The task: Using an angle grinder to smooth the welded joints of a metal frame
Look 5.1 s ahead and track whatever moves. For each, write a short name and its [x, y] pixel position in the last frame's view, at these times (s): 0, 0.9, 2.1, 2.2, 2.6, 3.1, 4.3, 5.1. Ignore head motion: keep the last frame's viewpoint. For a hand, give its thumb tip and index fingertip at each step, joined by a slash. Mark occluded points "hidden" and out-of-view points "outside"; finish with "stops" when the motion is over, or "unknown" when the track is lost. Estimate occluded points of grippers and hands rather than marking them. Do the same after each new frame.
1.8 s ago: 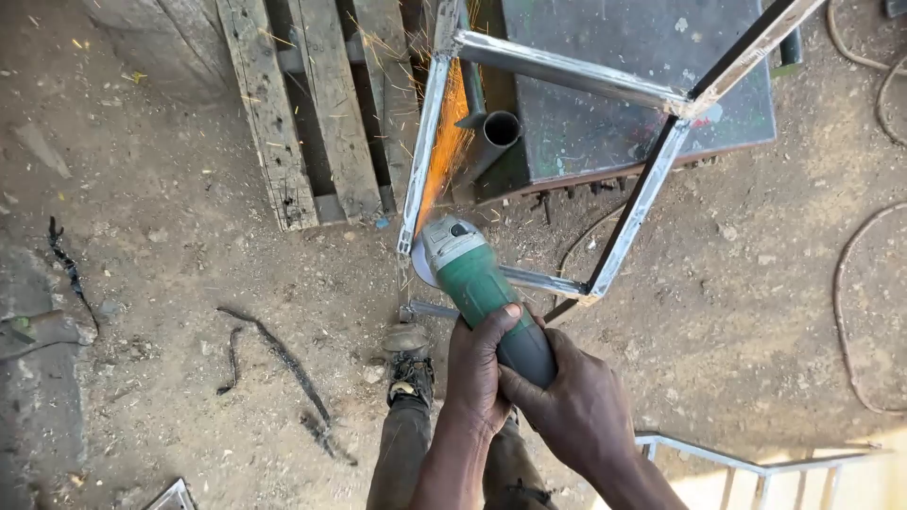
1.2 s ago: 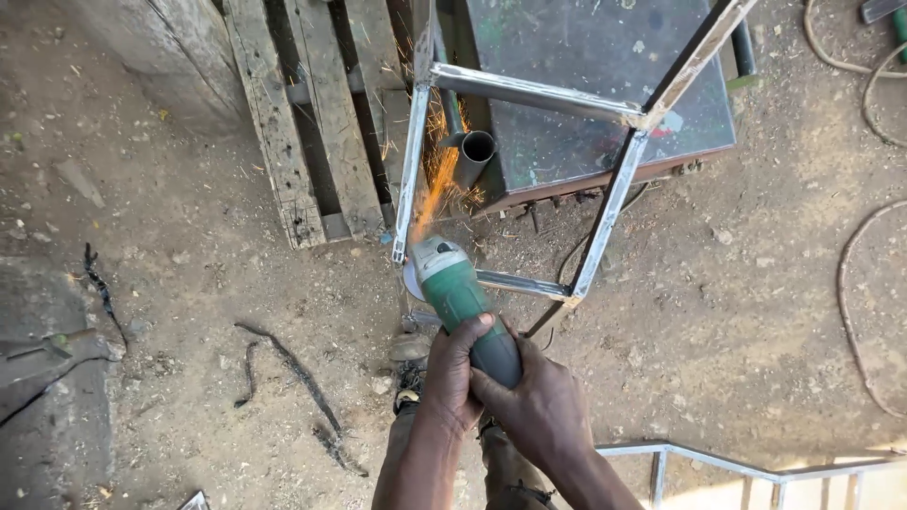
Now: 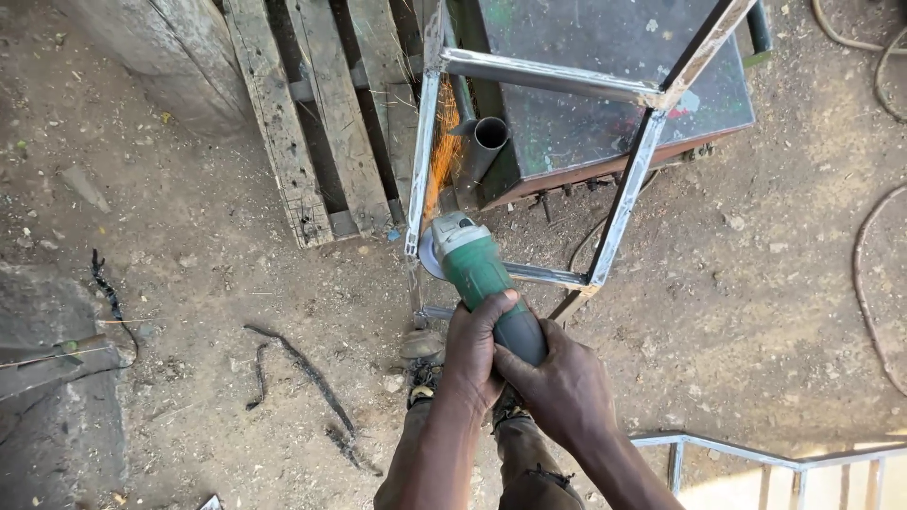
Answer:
green angle grinder: [483, 285] [482, 309] [481, 264] [479, 265] [482, 269] [484, 273] [481, 292] [477, 289]
left hand: [515, 297]/[509, 294] [514, 321]/[522, 317] [510, 263]/[515, 267] [510, 263]/[513, 268] [513, 267]/[508, 277] [520, 273]/[511, 280] [509, 302]/[517, 308] [505, 299]/[513, 299]
right hand: [493, 348]/[522, 349] [496, 373]/[530, 329] [495, 318]/[538, 302] [494, 320]/[540, 304] [497, 334]/[539, 312] [501, 336]/[542, 315] [499, 361]/[526, 346] [490, 354]/[522, 345]

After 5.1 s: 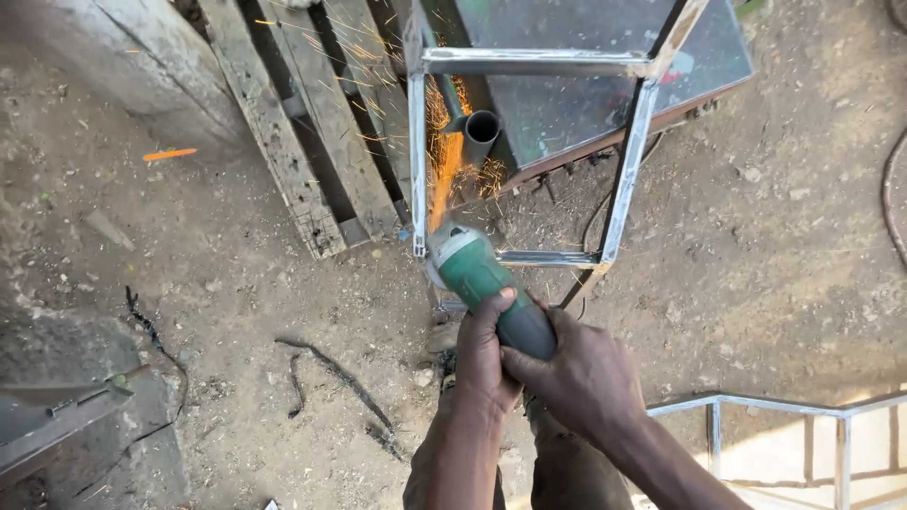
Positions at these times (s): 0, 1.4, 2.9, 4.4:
green angle grinder: [486, 289] [556, 370] [587, 309] [590, 318]
left hand: [514, 296]/[523, 294] [594, 379]/[571, 371] [605, 301]/[600, 319] [602, 296]/[601, 330]
right hand: [506, 352]/[537, 338] [584, 452]/[580, 434] [580, 366]/[568, 407] [581, 359]/[556, 406]

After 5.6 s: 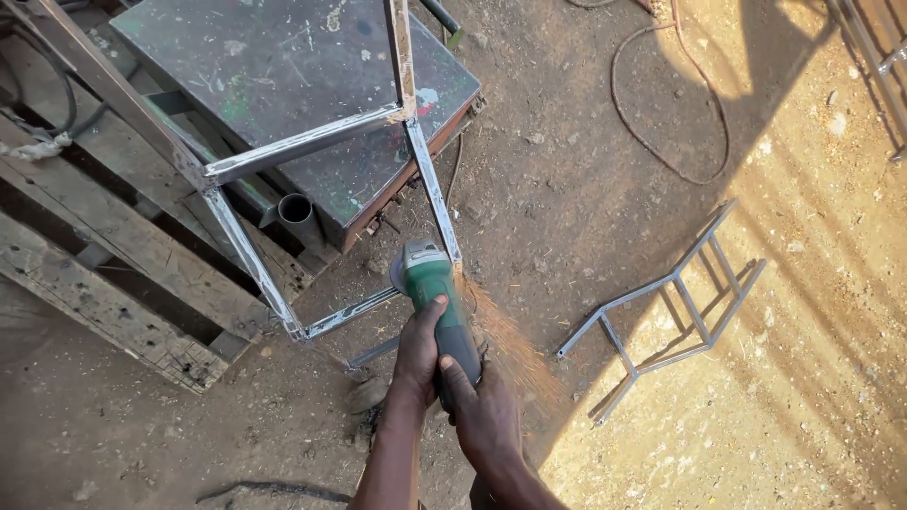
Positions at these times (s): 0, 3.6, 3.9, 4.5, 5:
green angle grinder: [441, 307] [419, 328] [425, 336] [411, 315] [414, 301]
left hand: [443, 299]/[455, 308] [436, 320]/[438, 323] [442, 341]/[439, 340] [422, 305]/[428, 318] [423, 279]/[430, 313]

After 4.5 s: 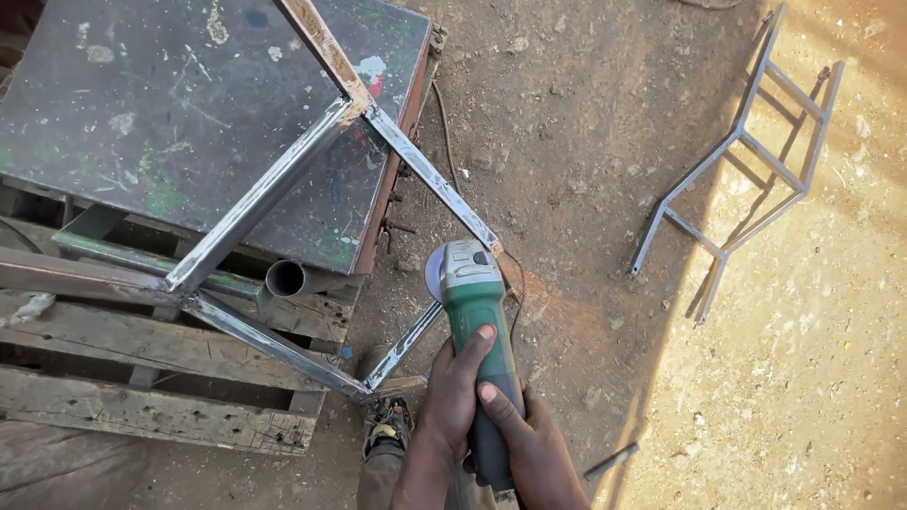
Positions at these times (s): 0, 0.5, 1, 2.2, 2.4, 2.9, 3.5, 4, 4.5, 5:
green angle grinder: [479, 344] [478, 335] [472, 339] [477, 340] [476, 338] [481, 339] [448, 370] [469, 337] [475, 328] [457, 377]
left hand: [487, 331]/[499, 335] [476, 304]/[502, 338] [473, 322]/[489, 331] [486, 332]/[488, 327] [485, 330]/[489, 327] [487, 321]/[498, 330] [453, 333]/[475, 346] [475, 300]/[491, 332] [479, 299]/[505, 335] [458, 345]/[480, 365]
right hand: [484, 387]/[482, 392] [491, 365]/[494, 359] [483, 387]/[492, 369] [494, 389]/[481, 376] [493, 388]/[486, 373] [497, 381]/[485, 374] [466, 396]/[449, 442] [493, 365]/[472, 398] [503, 363]/[488, 356] [492, 394]/[474, 394]

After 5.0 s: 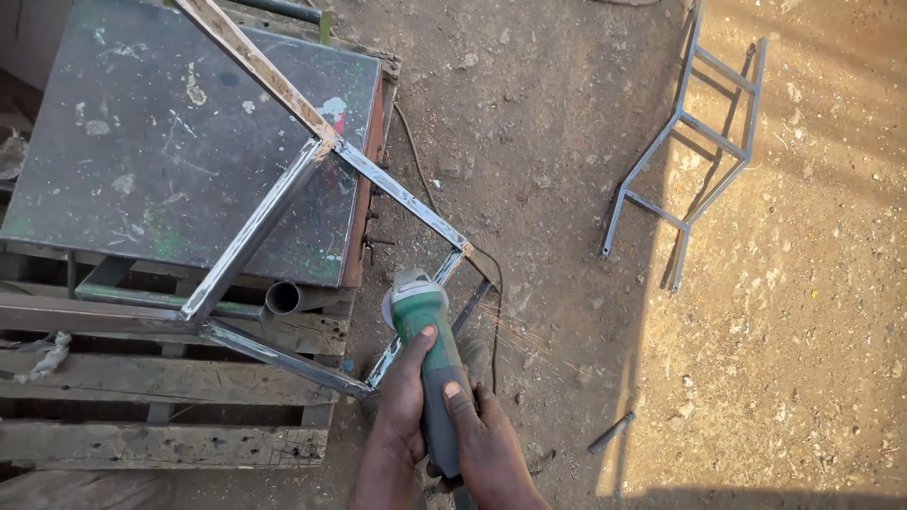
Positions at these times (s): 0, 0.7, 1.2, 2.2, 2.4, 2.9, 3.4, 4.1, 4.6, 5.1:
green angle grinder: [431, 356] [454, 317] [456, 327] [455, 320] [456, 319] [458, 333] [440, 352] [407, 408] [479, 387] [504, 422]
left hand: [429, 329]/[451, 345] [455, 297]/[470, 313] [461, 311]/[478, 328] [451, 308]/[488, 335] [451, 303]/[485, 334] [456, 313]/[485, 342] [435, 329]/[470, 358] [400, 391]/[446, 411] [503, 389]/[494, 382] [529, 419]/[516, 423]
right hand: [457, 361]/[448, 367] [478, 346]/[460, 352] [483, 362]/[472, 358] [477, 360]/[487, 334] [482, 355]/[487, 335] [482, 368]/[489, 361] [463, 382]/[471, 381] [433, 444]/[458, 420] [513, 439]/[514, 407] [530, 453]/[514, 448]

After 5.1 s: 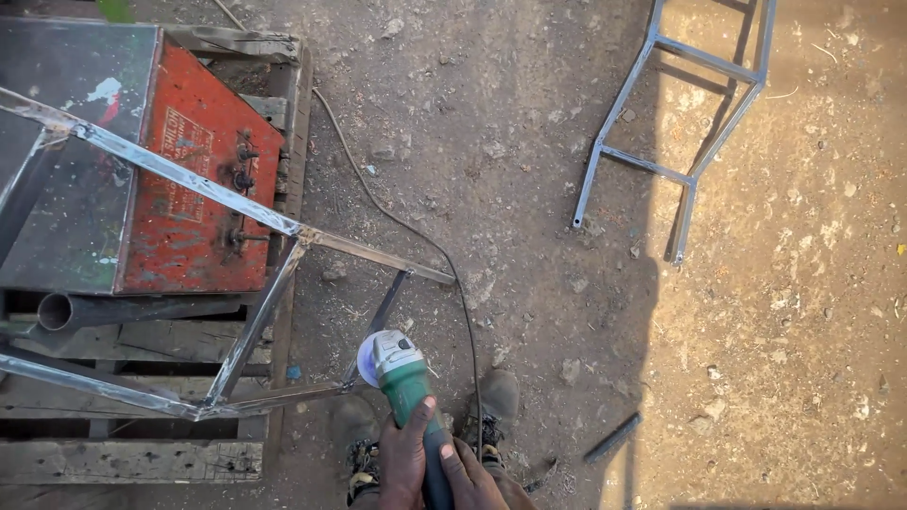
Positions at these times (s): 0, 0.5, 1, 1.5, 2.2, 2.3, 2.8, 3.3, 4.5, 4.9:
green angle grinder: [411, 408] [418, 344] [396, 373] [407, 345] [423, 324] [420, 329] [418, 324] [445, 316] [435, 305] [433, 316]
left hand: [430, 398]/[428, 405] [438, 345]/[422, 352] [413, 377]/[397, 376] [399, 341]/[392, 344] [422, 327]/[407, 322] [420, 335]/[404, 328] [425, 338]/[409, 324] [455, 328]/[441, 321] [449, 325]/[426, 316] [441, 324]/[424, 328]
right hand: [447, 440]/[442, 434] [443, 375]/[428, 372] [409, 406]/[405, 398] [406, 335]/[393, 346] [427, 311]/[416, 323] [424, 317]/[413, 331] [415, 310]/[411, 316] [438, 299]/[430, 306] [441, 292]/[426, 298] [439, 306]/[425, 315]

